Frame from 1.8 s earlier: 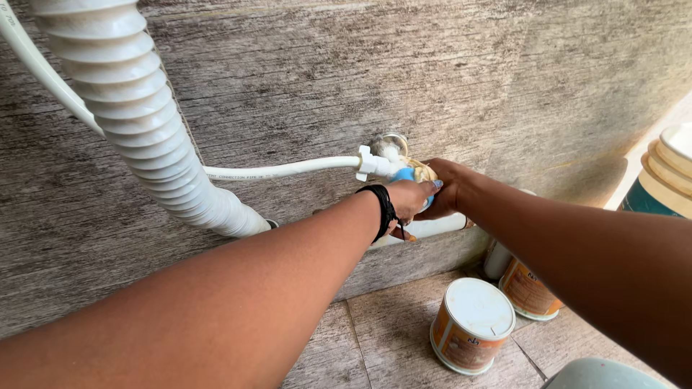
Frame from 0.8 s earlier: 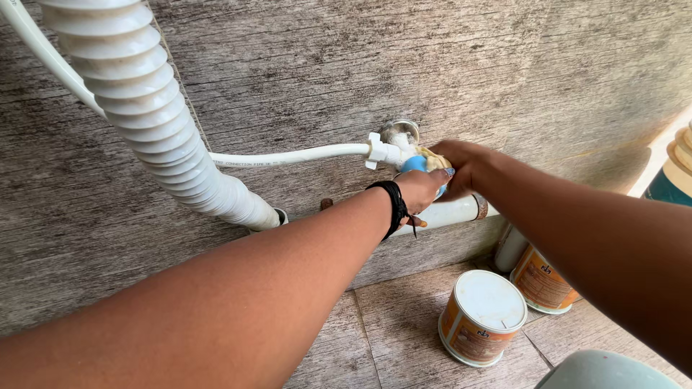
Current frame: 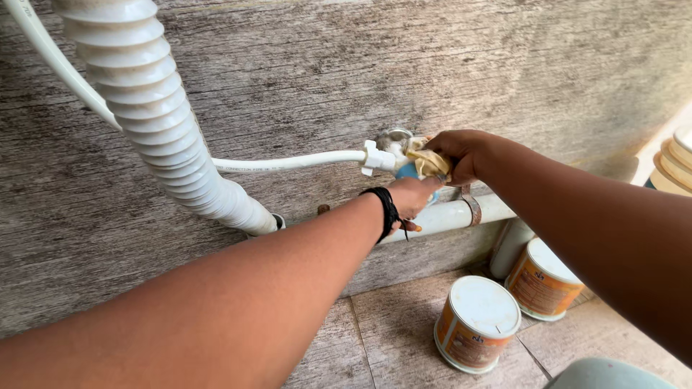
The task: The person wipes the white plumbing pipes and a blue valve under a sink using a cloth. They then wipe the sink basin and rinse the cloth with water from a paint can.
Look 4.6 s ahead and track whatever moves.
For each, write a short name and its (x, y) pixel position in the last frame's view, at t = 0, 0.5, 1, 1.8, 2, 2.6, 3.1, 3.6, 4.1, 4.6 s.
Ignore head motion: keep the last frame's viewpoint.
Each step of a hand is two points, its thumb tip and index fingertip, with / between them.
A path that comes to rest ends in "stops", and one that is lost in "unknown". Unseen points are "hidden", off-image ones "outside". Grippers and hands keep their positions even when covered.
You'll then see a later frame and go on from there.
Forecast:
yellowish cleaning cloth: (427, 161) (427, 181) (436, 217) (326, 139) (258, 99) (236, 189) outside outside (140, 92) outside
left hand: (445, 176)/(438, 187) (408, 175)/(422, 195) (391, 168)/(402, 191) (278, 221)/(271, 231) (263, 201)/(233, 172) (108, 112)/(73, 112) (136, 113)/(150, 108) (130, 133)/(159, 142) (71, 116)/(131, 125) (33, 39)/(101, 61)
right hand: (423, 149)/(419, 156) (437, 183)/(441, 170) (407, 187)/(414, 204) (340, 124)/(333, 116) (260, 52)/(241, 39) (173, 107)/(145, 135) (138, 83)/(131, 102) (100, 8)/(106, 24) outside/(91, 13) outside/(87, 4)

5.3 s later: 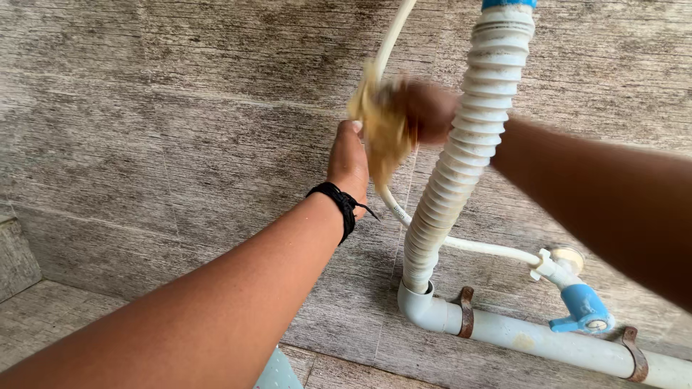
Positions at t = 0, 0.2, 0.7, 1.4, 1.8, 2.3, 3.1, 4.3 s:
yellowish cleaning cloth: (381, 124) (437, 19) (392, 210) (386, 174) (411, 213) (396, 218) (416, 227) (530, 285)
left hand: (353, 121)/(371, 135) (360, 119)/(375, 137) (356, 141)/(369, 155) (330, 124)/(348, 131) (377, 139)/(385, 146) (375, 135)/(374, 133) (381, 144)/(381, 152) (394, 206)/(403, 212)
right hand: (397, 86)/(387, 101) (397, 84)/(387, 100) (397, 94)/(386, 108) (402, 193)/(393, 196) (435, 216)/(426, 217) (419, 215)/(403, 213) (443, 224)/(415, 217) (487, 267)/(484, 270)

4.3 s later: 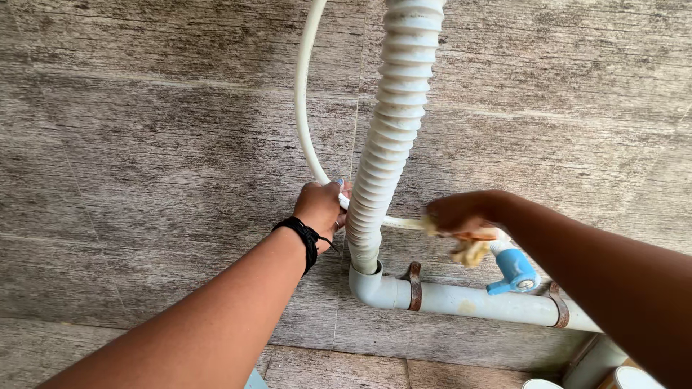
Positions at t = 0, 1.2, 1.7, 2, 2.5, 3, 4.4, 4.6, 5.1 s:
yellowish cleaning cloth: (469, 244) (466, 251) (452, 250) (432, 258) (471, 259) (467, 250) (465, 259) (402, 260) (429, 262)
right hand: (431, 233)/(429, 236) (449, 245)/(440, 226) (435, 252)/(427, 227) (415, 253)/(401, 236) (447, 241)/(441, 231) (444, 238)/(441, 227) (443, 241)/(437, 230) (379, 235)/(380, 226) (402, 244)/(401, 224)

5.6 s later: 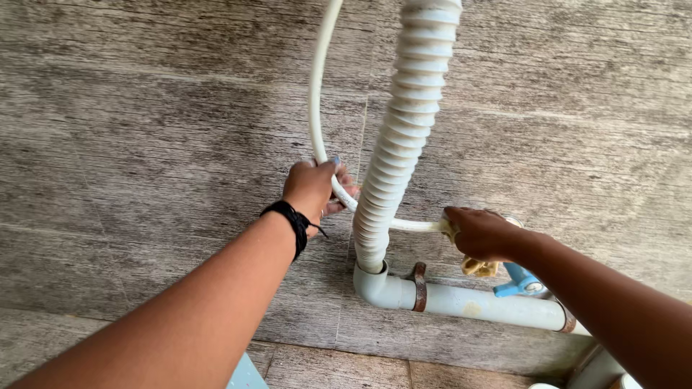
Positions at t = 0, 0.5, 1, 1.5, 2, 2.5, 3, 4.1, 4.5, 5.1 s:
yellowish cleaning cloth: (476, 261) (368, 184) outside outside outside outside hidden hidden hidden hidden
left hand: (334, 163)/(342, 170) (311, 115)/(326, 141) outside outside outside outside unknown
right hand: (454, 236)/(446, 225) (381, 164)/(376, 159) (423, 13)/outside outside outside outside unknown

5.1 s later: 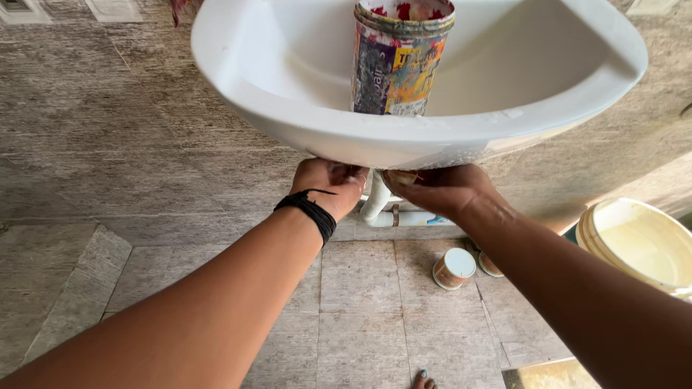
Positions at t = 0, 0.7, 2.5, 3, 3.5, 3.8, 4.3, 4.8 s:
yellowish cleaning cloth: (402, 176) (422, 188) hidden hidden hidden hidden (378, 201) (358, 190)
left hand: (333, 154)/(342, 144) (354, 158)/(370, 156) (442, 172)/(440, 166) (443, 169)/(471, 156) (440, 166)/(465, 159) (419, 172)/(455, 173) (307, 174)/(344, 171) (306, 150)/(334, 146)
right hand: (436, 149)/(401, 147) (457, 174)/(422, 168) (536, 79)/(496, 76) (571, 93)/(532, 87) (555, 84)/(513, 85) (552, 121)/(507, 122) (442, 182)/(406, 165) (432, 175)/(393, 157)

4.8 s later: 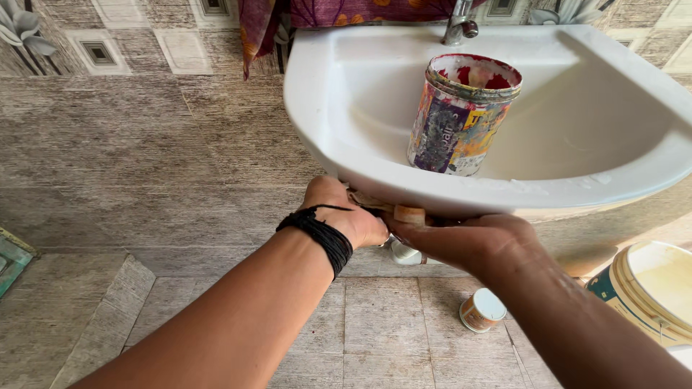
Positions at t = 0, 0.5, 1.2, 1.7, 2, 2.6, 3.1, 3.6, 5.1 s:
yellowish cleaning cloth: (398, 213) (398, 201) (397, 186) (386, 187) (379, 188) (366, 190) (367, 198) (329, 153) (319, 69)
left hand: (347, 177)/(370, 173) (356, 154)/(370, 144) (341, 147)/(371, 139) (326, 136)/(366, 130) (312, 136)/(360, 136) (297, 154)/(327, 150) (298, 145)/(339, 146) (301, 114)/(340, 125) (299, 69)/(306, 76)
right hand: (469, 199)/(429, 183) (470, 172)/(431, 152) (475, 164)/(430, 150) (485, 170)/(442, 150) (463, 166)/(428, 148) (420, 170)/(394, 150) (413, 179)/(384, 168) (364, 152)/(345, 136) (328, 84)/(319, 74)

